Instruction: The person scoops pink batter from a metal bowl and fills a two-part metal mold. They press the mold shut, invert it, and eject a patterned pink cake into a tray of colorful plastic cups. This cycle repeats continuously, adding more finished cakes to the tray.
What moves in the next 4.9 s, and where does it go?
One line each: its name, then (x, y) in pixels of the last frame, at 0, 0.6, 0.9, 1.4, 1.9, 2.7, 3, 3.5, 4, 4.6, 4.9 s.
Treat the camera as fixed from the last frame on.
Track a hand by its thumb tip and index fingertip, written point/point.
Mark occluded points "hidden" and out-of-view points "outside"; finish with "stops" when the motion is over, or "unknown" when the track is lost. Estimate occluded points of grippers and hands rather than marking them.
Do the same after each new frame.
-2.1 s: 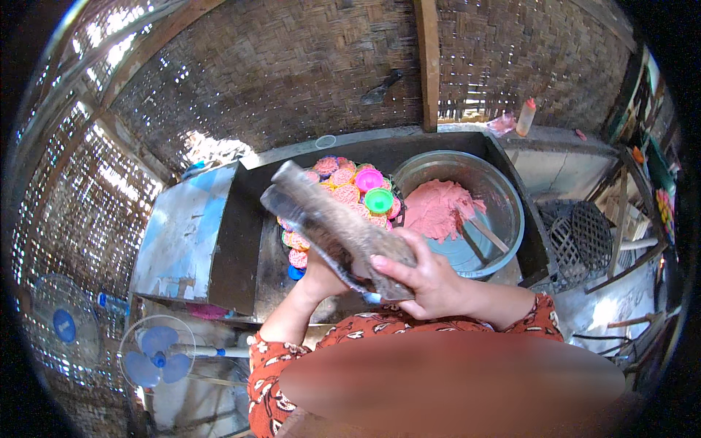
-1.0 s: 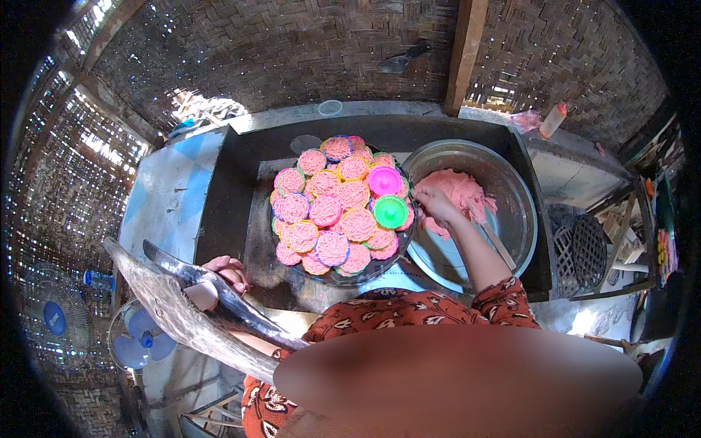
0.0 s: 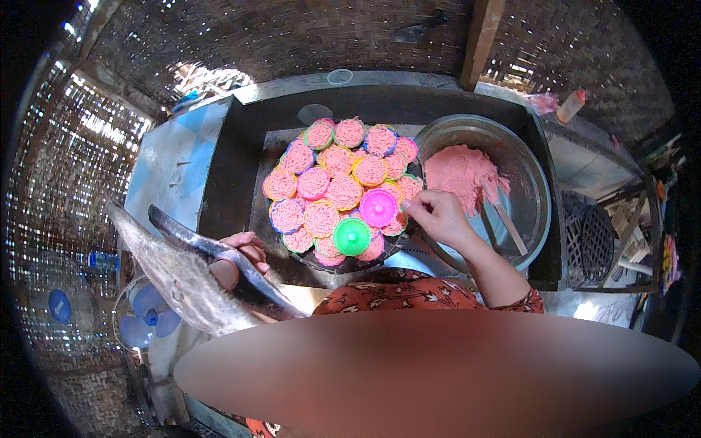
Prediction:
wooden dough press with metal tube: (199, 276) (217, 275) (221, 271) (221, 272) (219, 270) (226, 271) (231, 270) (246, 251) (344, 237) (384, 197) (368, 209)
left hand: (239, 265)/(250, 233) (260, 256)/(267, 242) (262, 261)/(268, 240) (259, 269)/(258, 239) (247, 253)/(259, 238) (252, 262)/(263, 240) (254, 267)/(263, 242) (259, 250)/(259, 226) (185, 239)/(204, 65) (252, 108)/(268, 79) (231, 131)/(251, 111)
right hand: (405, 207)/(416, 213) (398, 198)/(411, 206) (397, 190)/(409, 191) (368, 187)/(377, 184) (370, 184)/(381, 182) (346, 153)/(359, 150) (369, 184)/(372, 177) (367, 201)/(353, 179) (470, 247)/(403, 256) (497, 222)/(450, 232) (479, 240)/(446, 238)

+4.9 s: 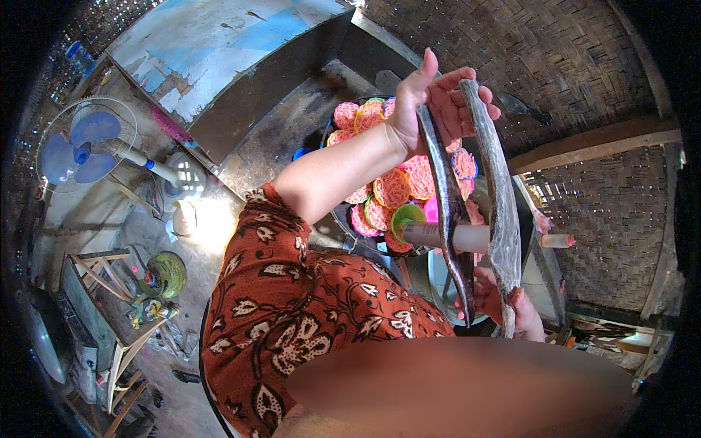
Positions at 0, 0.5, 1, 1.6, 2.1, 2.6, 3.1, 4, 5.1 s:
wooden dough press with metal tube: (479, 224) (484, 217) (469, 208) (522, 216) (500, 216) (492, 202) (486, 201) (538, 290) (363, 301)
left hand: (418, 51)/(468, 68) (427, 47)/(468, 66) (402, 36)/(441, 60) outside/(555, 28) (472, 60)/(500, 83) (457, 47)/(475, 74) (452, 45)/(465, 74) (308, 23)/(366, 29) (220, 123)/(231, 126)
right hand: (522, 296)/(472, 274) (524, 287)/(480, 267) (506, 282)/(471, 251) (548, 289)/(491, 268) (526, 250)/(490, 262) (522, 238)/(490, 260) (514, 241)/(486, 261) (459, 316)/(478, 303) (378, 336)/(391, 324)

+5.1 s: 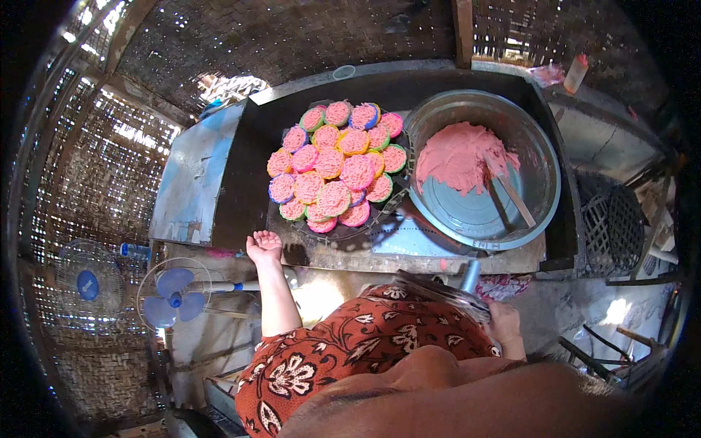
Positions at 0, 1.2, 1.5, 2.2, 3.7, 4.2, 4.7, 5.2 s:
round tray of pink cakes in cups: (338, 173) (346, 167) (347, 165) (354, 168) (214, 187) (214, 191) stops
left hand: (246, 236)/(254, 233) (292, 165)/(317, 158) (296, 164)/(316, 156) (303, 162)/(322, 153) (184, 202)/(191, 188) (180, 212)/(193, 199) (172, 215)/(192, 202) (167, 226)/(178, 216)
right hand: (484, 321)/(489, 302) (464, 163)/(456, 159) (452, 157)/(440, 153) (462, 159)/(452, 154) (276, 123)/(268, 132) (267, 144)/(262, 150) (250, 119)/(256, 115) (217, 118)/(228, 122)

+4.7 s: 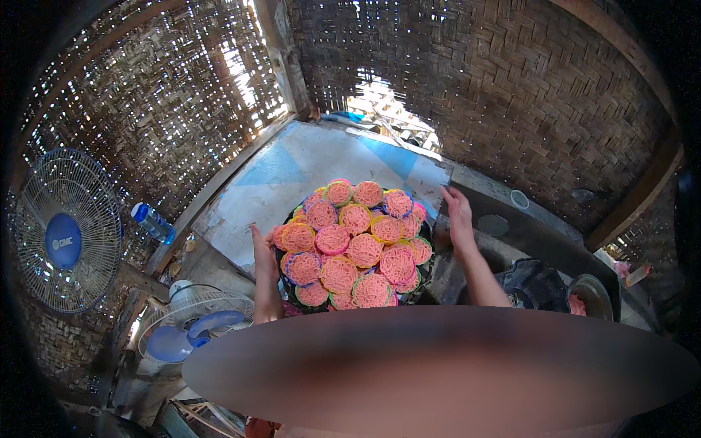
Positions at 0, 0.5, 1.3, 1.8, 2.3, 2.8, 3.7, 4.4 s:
left hand: (250, 226)/(281, 223) (237, 239)/(251, 228) (236, 239)/(250, 227) (238, 238)/(250, 227) (239, 237)/(251, 226) (238, 238)/(249, 228) (352, 306)/(345, 300) (283, 370)/(259, 360)
right hand: (452, 201)/(443, 192) (418, 170)/(401, 170) (412, 187)/(394, 181) (410, 221)/(403, 207) (408, 211)/(404, 206) (455, 212)/(456, 205) (471, 378)/(468, 373) (453, 396)/(449, 389)

